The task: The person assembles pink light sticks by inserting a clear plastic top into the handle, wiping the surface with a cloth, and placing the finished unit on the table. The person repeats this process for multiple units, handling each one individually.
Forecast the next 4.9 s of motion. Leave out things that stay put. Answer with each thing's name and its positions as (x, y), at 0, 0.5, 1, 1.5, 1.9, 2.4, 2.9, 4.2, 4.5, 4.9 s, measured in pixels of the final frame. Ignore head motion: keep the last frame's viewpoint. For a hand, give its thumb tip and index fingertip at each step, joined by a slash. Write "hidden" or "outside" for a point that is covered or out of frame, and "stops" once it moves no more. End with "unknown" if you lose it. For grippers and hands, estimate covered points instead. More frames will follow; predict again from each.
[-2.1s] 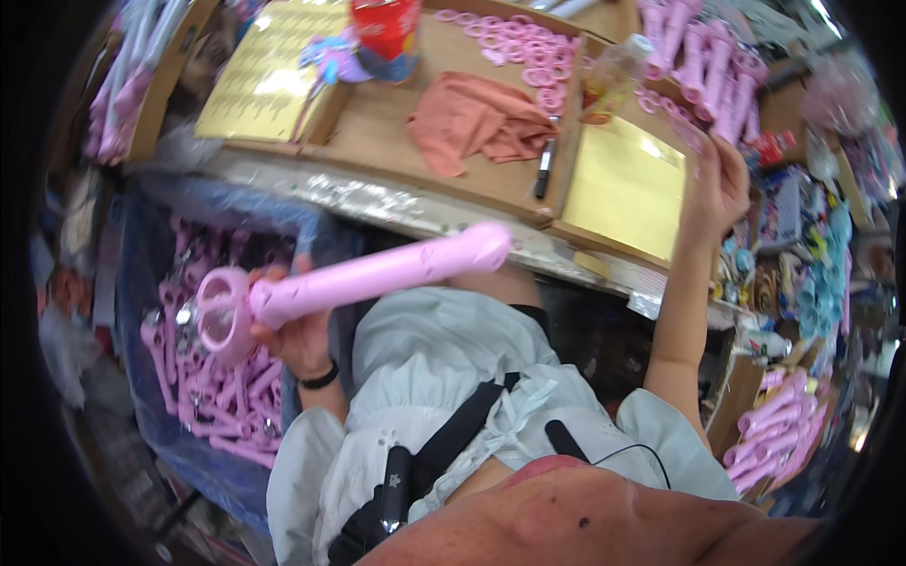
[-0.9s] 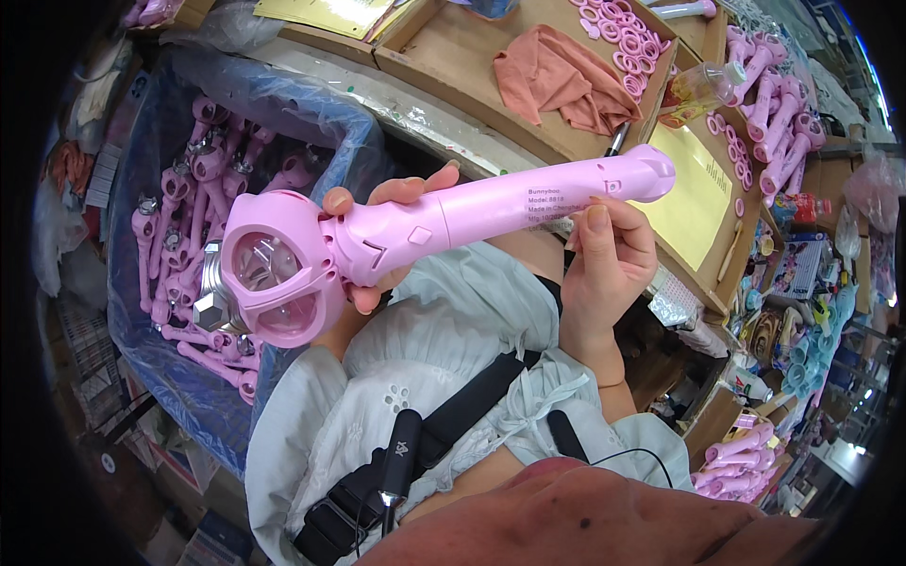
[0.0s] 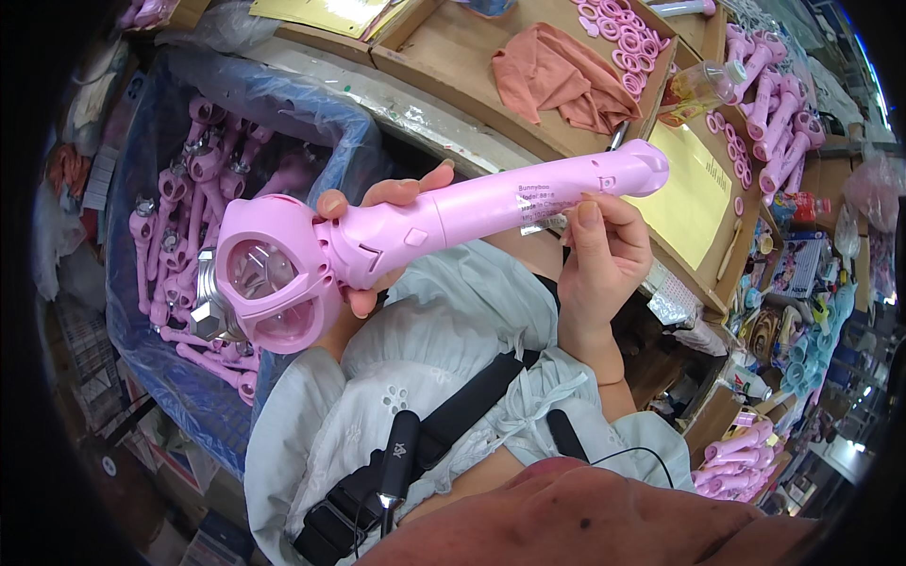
pink light stick with silver crown: (428, 225) (442, 231) (383, 212) (462, 79) (453, 93) (457, 104) (482, 111) (470, 160) (498, 148) (483, 139)
clear printed label: (541, 205) (539, 192) (516, 226) (485, 167) (477, 179) (481, 197) (505, 199) (508, 247) (510, 240) hidden
left hand: (364, 330)/(329, 219) (390, 341)/(349, 240) (293, 299)/(335, 145) (451, 127)/(459, 93) (401, 123)/(523, 116) (485, 182)/(510, 130) (499, 143)/(487, 113) (411, 100)/(397, 51) (397, 85)/(385, 46) (457, 86)/(400, 49)
right hand: (585, 209)/(585, 196) (555, 204)/(581, 187) (558, 243)/(561, 196) (467, 228)/(496, 190) (458, 252)/(478, 211) (463, 267)/(477, 227) (479, 255)/(497, 222) (497, 311)/(490, 273) (499, 285)/(499, 244) (517, 253)/(533, 219)

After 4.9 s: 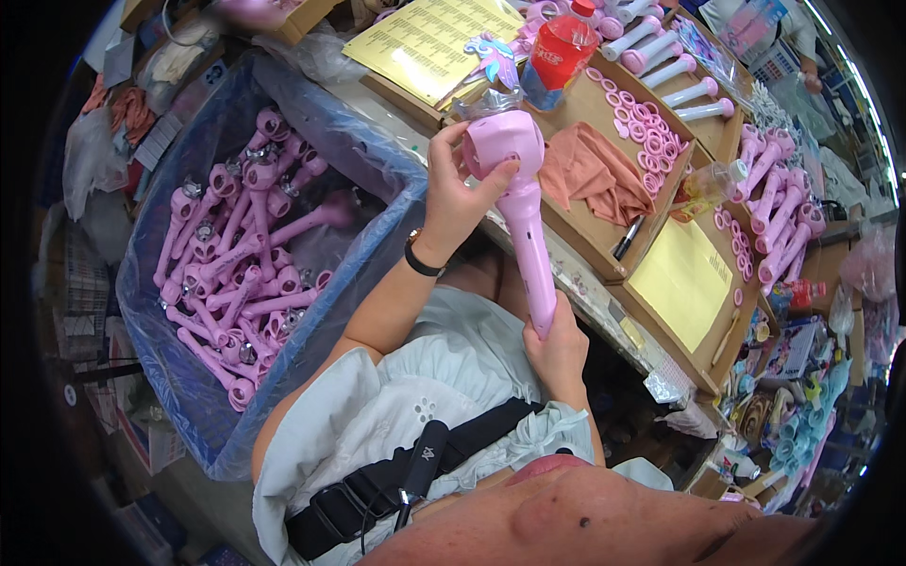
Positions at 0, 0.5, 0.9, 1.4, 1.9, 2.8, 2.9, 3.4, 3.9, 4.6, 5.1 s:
pink light stick with silver crown: (522, 215) (522, 214) (508, 218) (544, 293) (552, 312) stops
left hand: (511, 167)/(470, 126) (500, 168)/(463, 129) (437, 178)/(479, 146) (474, 199)/(525, 194) (491, 215)/(543, 217) (492, 212)/(546, 215) unknown
right hand: (533, 320)/(552, 291) (538, 324)/(560, 288) (539, 323)/(561, 288) (606, 442)/(606, 382) (613, 344)/(629, 327) (579, 236)/(581, 221) stops

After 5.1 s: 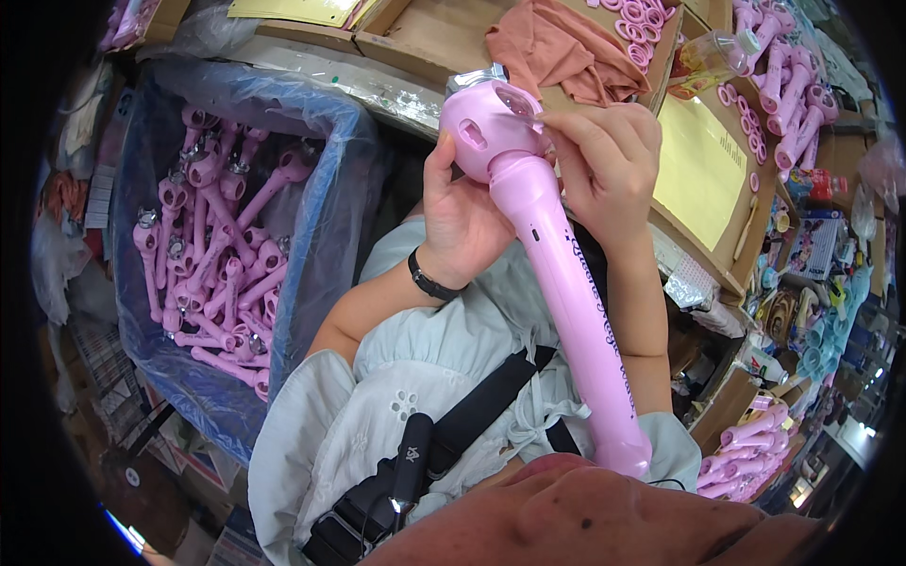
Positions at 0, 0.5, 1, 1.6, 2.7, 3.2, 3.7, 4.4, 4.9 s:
pink light stick with silver crown: (545, 239) (546, 239) (545, 240) (541, 239) (494, 217) (476, 160) (387, 188) (422, 154) (434, 130)
clear printed label: hidden hidden hidden hidden hidden hidden (437, 234) (466, 205) (481, 187)
flat metal blade: (524, 117) (530, 122) (510, 132) (584, 114) hidden hidden hidden hidden (602, 144)
right hand: (556, 137)/(551, 122) (559, 140)/(554, 124) (557, 140)/(548, 122) (597, 141)/(600, 129) (483, 197)/(545, 65) (500, 266)/(514, 213) (633, 187)/(626, 185) (662, 186)/(661, 189) (680, 219)/(679, 227)

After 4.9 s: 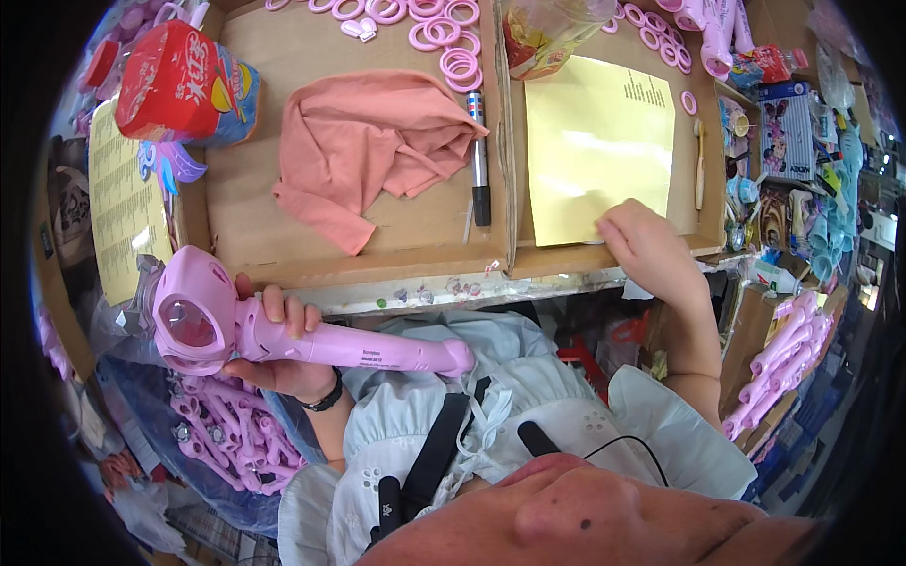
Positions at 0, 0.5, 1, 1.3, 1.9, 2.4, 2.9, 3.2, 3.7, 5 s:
pink light stick with silver crown: (304, 341) (313, 383) (319, 422) (317, 412) (313, 371) (314, 423) (318, 439) (294, 423) (299, 398) (295, 383)
clear printed label: (375, 359) (384, 396) (395, 432) (396, 425) (399, 408) (401, 453) (399, 465) (354, 456) hidden (343, 434)
small white-handled pick tool: hidden hidden hidden hidden (611, 198) (328, 375) (331, 389) (338, 347) (345, 294) (334, 323)
left hand: (221, 381)/(239, 272) (240, 421)/(242, 319) (262, 455)/(248, 368) (258, 447)/(252, 358) (246, 390)/(281, 332) (257, 451)/(271, 377) (269, 468)/(264, 390) (284, 449)/(233, 377) (283, 401)/(256, 348) (251, 381)/(263, 331)
right hand: (609, 225)/(614, 227) (604, 228)/(599, 218) (569, 193)/(556, 130) (577, 195)/(581, 185) (609, 252)/(605, 229) (362, 474)/(349, 511) (368, 492)/(363, 526) (367, 447)/(357, 459) (348, 370)/(355, 358) (348, 396)/(346, 391)

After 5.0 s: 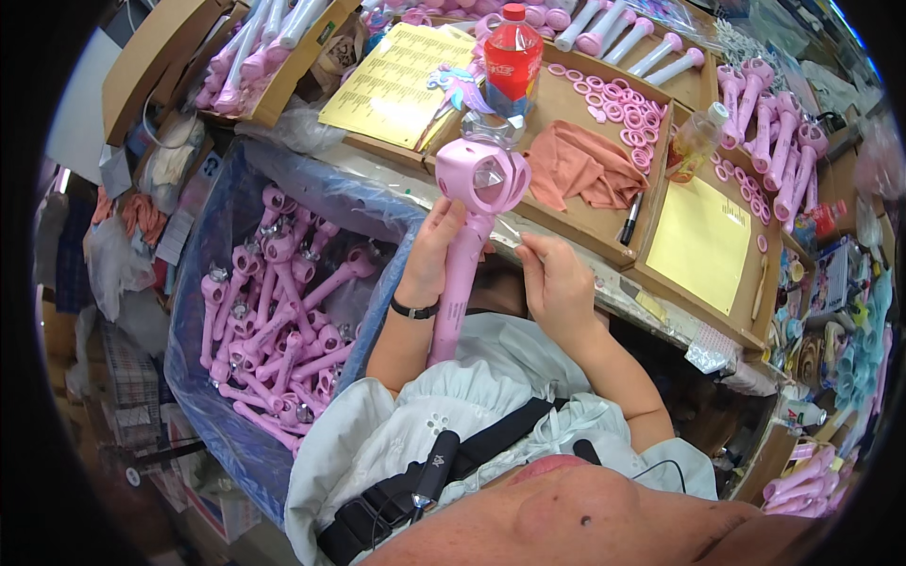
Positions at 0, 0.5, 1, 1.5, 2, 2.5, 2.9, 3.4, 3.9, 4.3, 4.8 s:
pink light stick with silver crown: (469, 241) (478, 230) (483, 236) (481, 243) (486, 241) (462, 233) (525, 177) (773, 100) (769, 126) hidden hidden
clear printed label: (456, 310) hidden hidden hidden hidden hidden (584, 269) hidden hidden hidden hidden
small white-handled pick tool: (514, 236) (559, 249) (531, 251) (523, 257) (521, 257) (658, 263) (701, 264) stops
left hand: (460, 203)/(477, 199) (493, 226)/(479, 191) (497, 250)/(471, 198) (496, 257)/(469, 202) (492, 258)/(473, 212) (474, 256)/(451, 202) (466, 156)/(511, 117) (485, 257)/(492, 252) (441, 292)/(456, 284) (295, 307)/(298, 309) (266, 317)/(268, 316)
right hand: (519, 254)/(529, 242) (536, 247)/(538, 244) (536, 260)/(538, 255) (533, 264)/(534, 260) (527, 268)/(539, 264) (647, 240)/(651, 235) (559, 314)/(582, 273) (757, 147)/(765, 154) (750, 127)/(761, 127) (795, 175)/(799, 173) (760, 210)/(761, 194)

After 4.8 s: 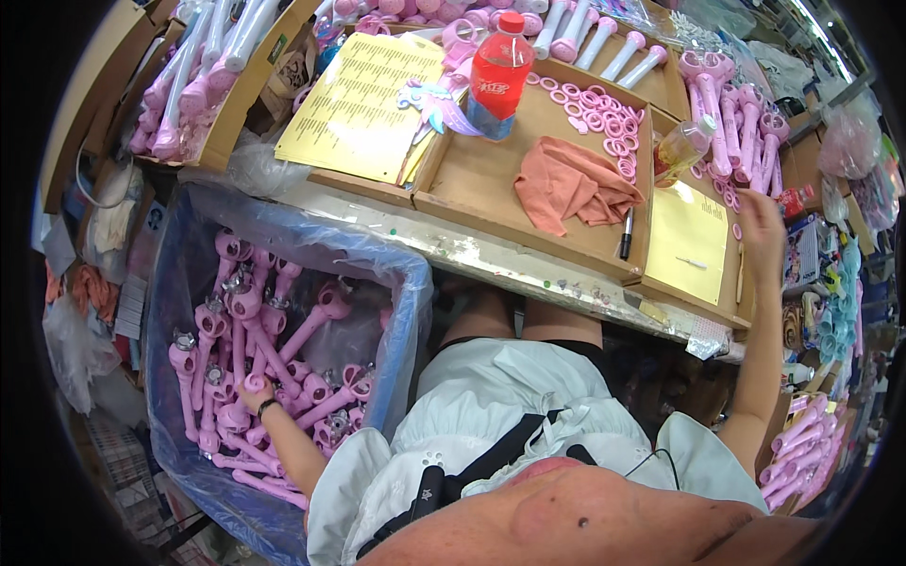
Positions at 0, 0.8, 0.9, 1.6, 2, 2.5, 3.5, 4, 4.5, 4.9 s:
pink light stick with silver crown: (255, 361) (592, 218) (603, 228) (620, 235) (621, 234) (492, 306) (469, 283) (513, 274) (524, 287) (496, 284)
salmon cloth: (569, 184) (611, 203) (622, 200) (560, 223) (544, 262) (541, 268) (559, 353) (544, 299) (549, 365) (551, 348)
left hand: (242, 375)/(243, 373) (539, 347)/(529, 301) (549, 346)/(539, 299) (545, 333)/(535, 293) (564, 347)/(556, 307) (428, 341)/(433, 223) (404, 270)/(439, 215) (475, 271)/(512, 260) (464, 257)/(528, 236) (412, 258)/(474, 215)
right hand: (744, 211)/(744, 196) (636, 198)/(629, 173) (632, 198)/(632, 173) (629, 180)/(617, 166) (559, 270)/(566, 254) (549, 323)/(556, 296) (578, 326)/(565, 314) (518, 308)/(522, 305) (560, 332)/(524, 344) (553, 373)/(546, 336)

